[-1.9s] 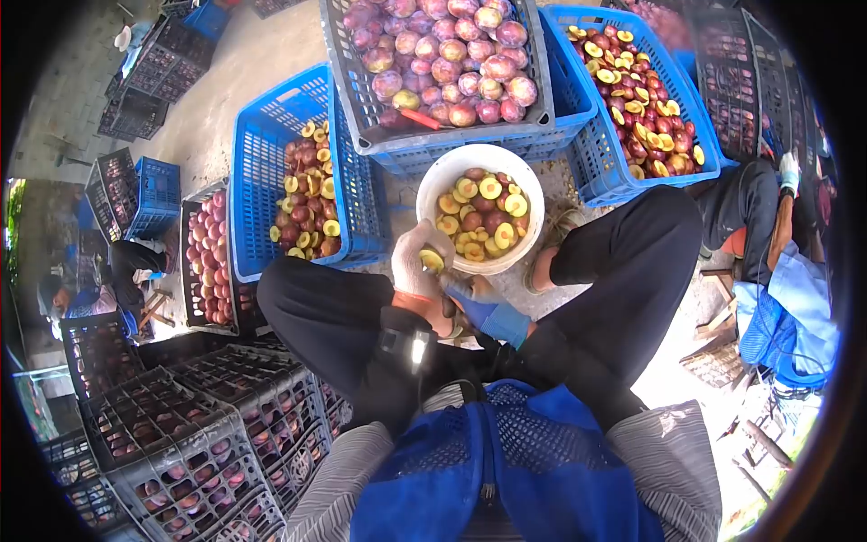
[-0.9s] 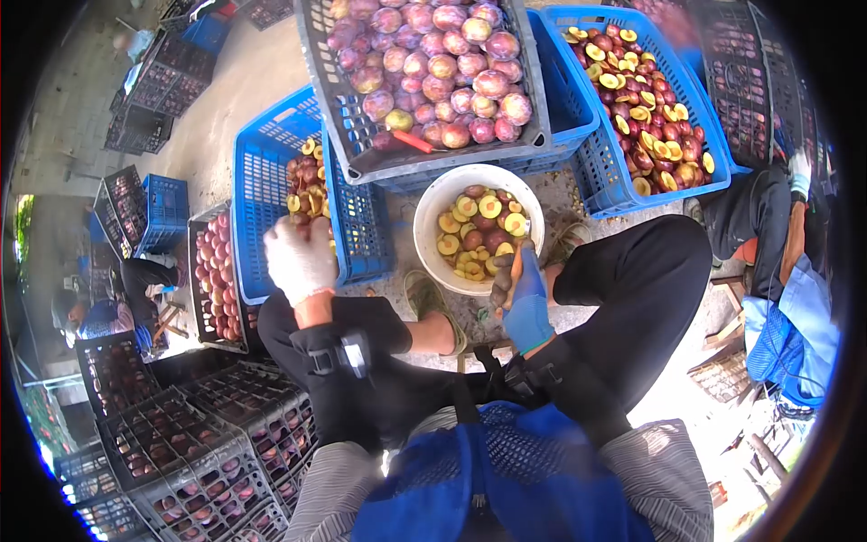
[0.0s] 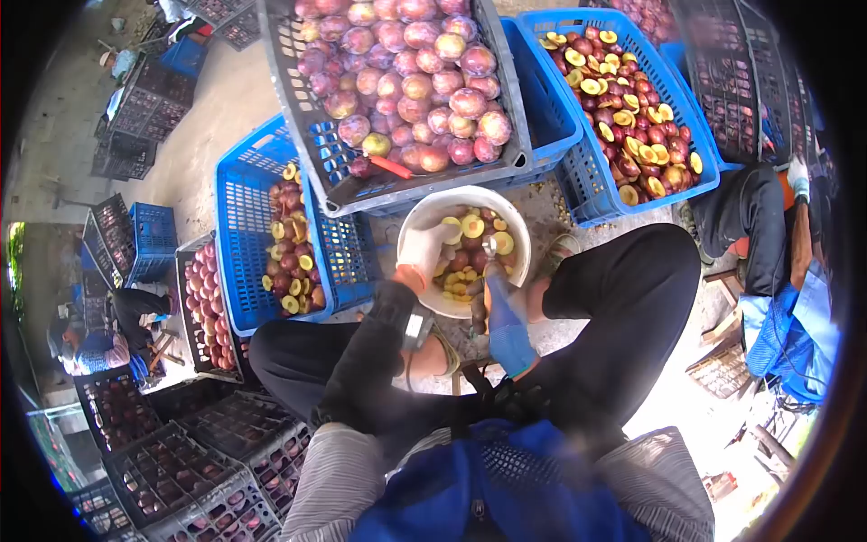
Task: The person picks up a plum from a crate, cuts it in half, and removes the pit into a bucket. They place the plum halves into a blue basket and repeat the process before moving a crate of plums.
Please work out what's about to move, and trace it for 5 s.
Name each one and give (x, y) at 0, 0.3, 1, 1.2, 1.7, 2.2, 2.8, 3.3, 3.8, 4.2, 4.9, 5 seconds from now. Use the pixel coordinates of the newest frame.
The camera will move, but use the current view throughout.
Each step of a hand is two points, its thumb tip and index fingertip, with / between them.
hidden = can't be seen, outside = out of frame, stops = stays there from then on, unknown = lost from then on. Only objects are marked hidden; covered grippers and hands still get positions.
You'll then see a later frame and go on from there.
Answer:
metal pitting spoon with orange handle: (488, 275) (437, 308) (428, 328) (429, 335) (433, 341) (429, 335) (478, 292) (501, 278) (479, 271) (434, 315) (431, 324) (429, 327)
plum half: (450, 230) (420, 281) (411, 308) (412, 312) (412, 312) (408, 303) (405, 249) hidden hidden hidden hidden hidden
plum half: hidden hidden hidden hidden hidden hidden hidden hidden (451, 231) (419, 296) (415, 302) (414, 304)
left hand: (451, 225)/(457, 220) (402, 263)/(425, 257) (390, 283)/(405, 296) (390, 280)/(403, 298) (392, 277)/(412, 300) (375, 267)/(411, 288) (388, 234)/(398, 224) (468, 232)/(457, 223) (451, 221)/(457, 213) (403, 283)/(422, 269) (379, 275)/(398, 289) (382, 276)/(397, 293)
right hand: (494, 268)/(476, 292) (436, 315)/(446, 316) (425, 332)/(435, 331) (428, 330)/(435, 341) (428, 331)/(427, 342) (434, 317)/(428, 360) (482, 279)/(466, 301) (506, 272)/(481, 293) (478, 273)/(465, 302) (429, 320)/(437, 310) (427, 328)/(443, 323) (425, 329)/(440, 325)

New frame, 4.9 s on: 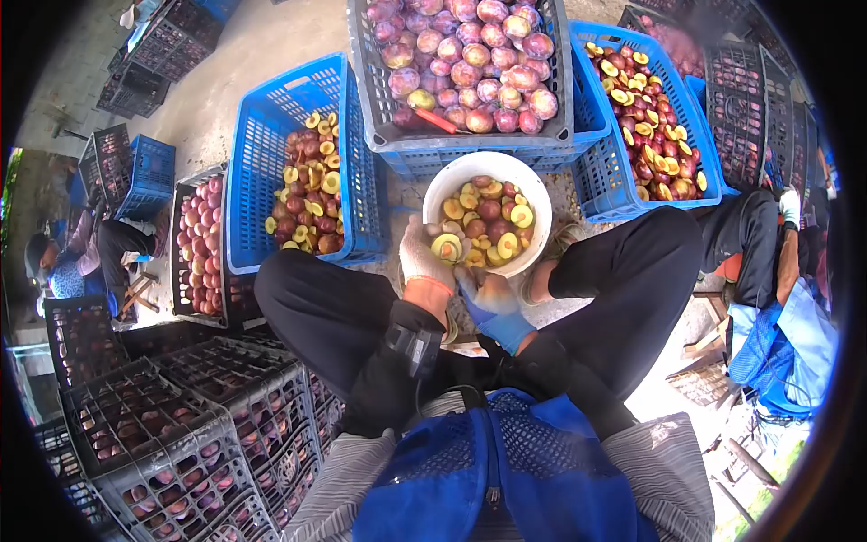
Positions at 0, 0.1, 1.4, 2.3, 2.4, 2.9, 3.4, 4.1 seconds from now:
metal pitting spoon with orange handle: (457, 274) (455, 276) (477, 245) (521, 222) (527, 222) (550, 224) (459, 256) (450, 269)
plum half: (446, 248) (445, 249) (450, 208) hidden hidden hidden hidden hidden
plum half: (522, 215) (522, 215) (522, 215) (522, 215) (522, 215) (493, 219) (447, 226) (439, 244)
left hand: (413, 216)/(432, 231) (416, 217)/(431, 235) (413, 174)/(446, 189) (423, 180)/(414, 181) (451, 187)/(444, 187) (524, 204)/(522, 204) (421, 196)/(453, 202) (417, 216)/(438, 227)
right hand: (455, 275)/(466, 276) (453, 275)/(463, 277) (487, 231)/(480, 270) (514, 224)/(501, 235) (519, 224)/(503, 237) (555, 218)/(529, 231) (458, 267)/(465, 259) (450, 268)/(455, 280)

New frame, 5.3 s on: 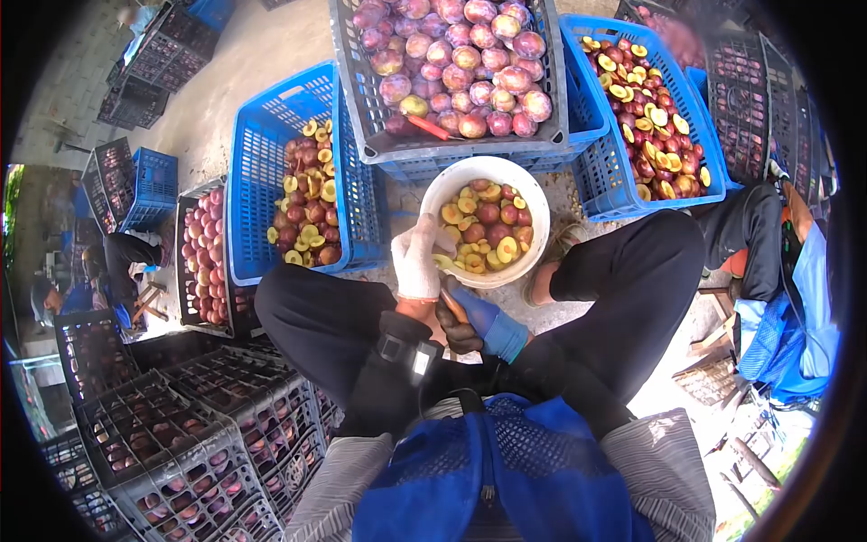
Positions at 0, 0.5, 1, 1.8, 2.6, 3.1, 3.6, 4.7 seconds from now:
metal pitting spoon with orange handle: (450, 299) (485, 252) (574, 231) (490, 263) (441, 273) (448, 279) (445, 296) (455, 296)
plum half: (442, 259) (386, 225) hidden hidden hidden hidden hidden hidden
plum half: hidden hidden hidden (484, 235) (436, 249) (435, 260) (432, 269) (445, 263)
left hand: (426, 215)/(449, 250) (339, 195)/(381, 208) (497, 237)/(494, 229) (459, 232)/(482, 215) (412, 226)/(439, 231) (406, 224)/(435, 239) (405, 238)/(430, 245) (427, 218)/(449, 248)
right hand: (452, 280)/(445, 317) (490, 240)/(473, 265) (579, 217)/(549, 237) (488, 256)/(474, 271) (446, 284)/(450, 298) (448, 283)/(461, 290) (442, 291)/(452, 304) (457, 280)/(455, 319)

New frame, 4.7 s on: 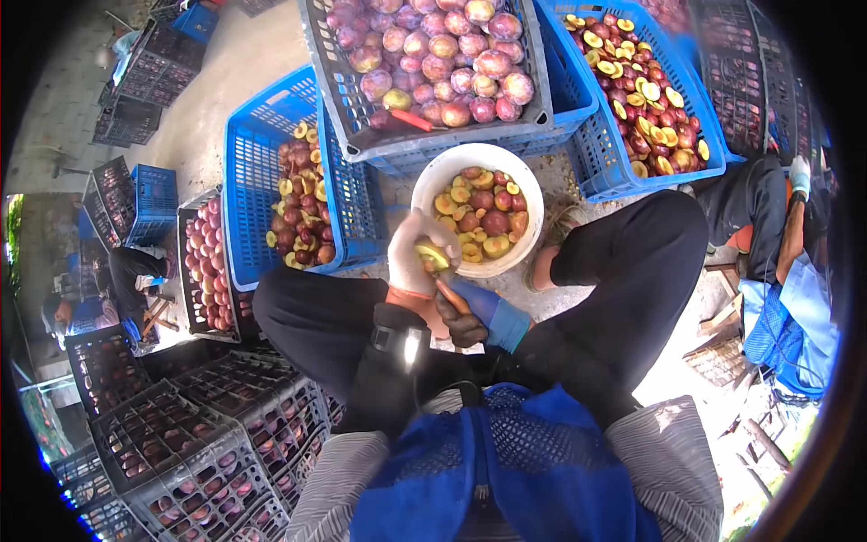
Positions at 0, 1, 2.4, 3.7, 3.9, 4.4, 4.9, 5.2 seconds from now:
metal pitting spoon with orange handle: (446, 289) (556, 217) (439, 268) (469, 273) (472, 252) (540, 211) (520, 220) (452, 257)
plum half: hidden hidden (419, 247) (419, 241) (373, 237) hidden hidden hidden
plum half: hidden hidden hidden hidden hidden hidden (470, 206) (435, 232)
left hand: (411, 213)/(435, 241) (503, 224)/(490, 217) (391, 222)/(420, 223) (386, 215)/(417, 219) (334, 217)/(368, 217) (481, 214)/(465, 218) (460, 193)/(473, 190) (416, 228)/(445, 206)
right hand: (447, 272)/(447, 312) (569, 202)/(539, 216) (439, 274)/(452, 270) (475, 256)/(465, 296) (480, 239)/(460, 269) (547, 204)/(520, 226) (526, 216)/(503, 244) (454, 269)/(457, 274)

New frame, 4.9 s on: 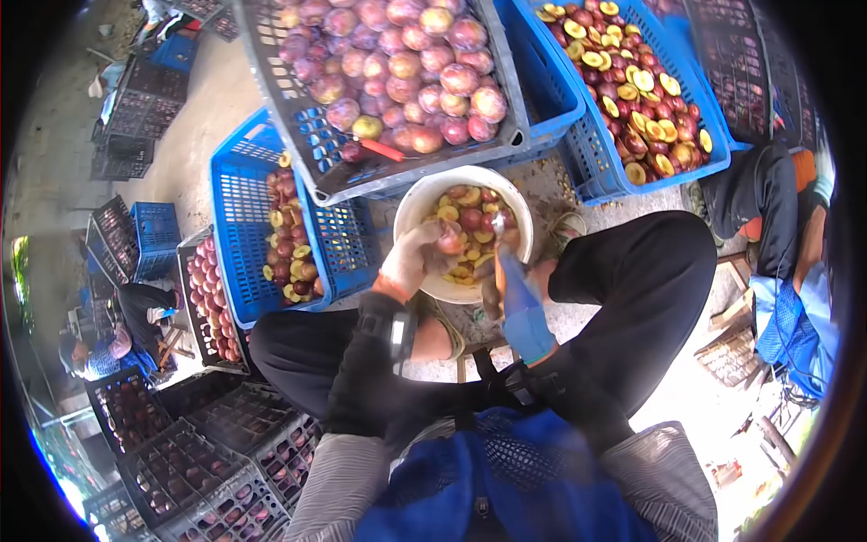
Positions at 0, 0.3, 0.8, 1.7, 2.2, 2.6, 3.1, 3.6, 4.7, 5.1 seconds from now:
metal pitting spoon with orange handle: (500, 255) (432, 298) (414, 318) (419, 331) (423, 326) (420, 330) (458, 285) (526, 244) (433, 302) (424, 305)
plum half: (450, 238) (404, 285) (395, 303) (403, 306) (407, 307) (406, 313) (389, 283) hidden hidden hidden
left hand: (437, 229)/(452, 220) (382, 285)/(414, 255) (368, 278)/(391, 281) (371, 269)/(401, 285) (383, 274)/(397, 290) (384, 279)/(401, 298) (342, 268)/(373, 264) (419, 246)/(415, 241) (390, 263)/(411, 256) (387, 269)/(406, 270)
right hand: (505, 250)/(484, 281) (433, 313)/(439, 312) (411, 329)/(427, 317) (416, 335)/(423, 317) (418, 326)/(432, 332) (420, 333)/(432, 350) (464, 268)/(444, 298) (528, 233)/(505, 255) (435, 311)/(447, 304) (425, 314)/(441, 314)

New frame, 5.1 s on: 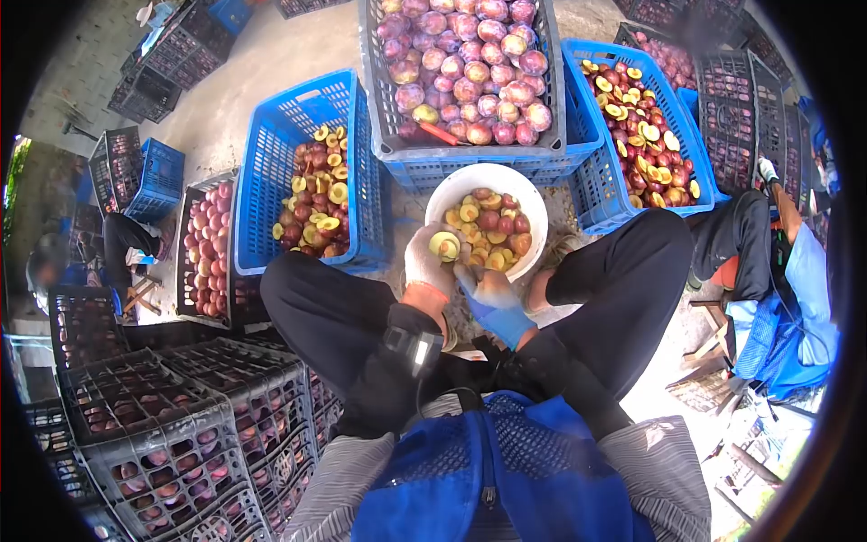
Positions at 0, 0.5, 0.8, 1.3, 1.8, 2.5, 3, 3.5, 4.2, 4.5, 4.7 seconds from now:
metal pitting spoon with orange handle: (455, 266) (453, 275) (461, 295) (473, 265) (504, 238) (540, 224) (515, 224) (453, 266) (447, 277) (451, 283) (454, 295)
plum half: (444, 247) (443, 257) (442, 267) (449, 245) (446, 220) (328, 222) stops
plum half: hidden hidden hidden hidden hidden hidden (485, 195) (438, 246) (436, 258) stops
left hand: (430, 225)/(448, 229) (438, 231)/(450, 240) (440, 227)/(450, 250) (429, 193)/(464, 216) (438, 167)/(467, 184) (479, 214)/(470, 219) (487, 189)/(492, 191) (420, 221)/(444, 228) (411, 231)/(435, 243) (418, 232)/(439, 248) (423, 227)/(441, 250)
right hand: (458, 270)/(466, 281) (452, 278)/(457, 283) (460, 279)/(455, 298) (479, 254)/(476, 287) (513, 227)/(494, 253) (550, 218)/(524, 238) (520, 223)/(503, 243) (456, 274)/(466, 277) (449, 280)/(456, 291) (452, 280)/(457, 299) (453, 282)/(455, 306)

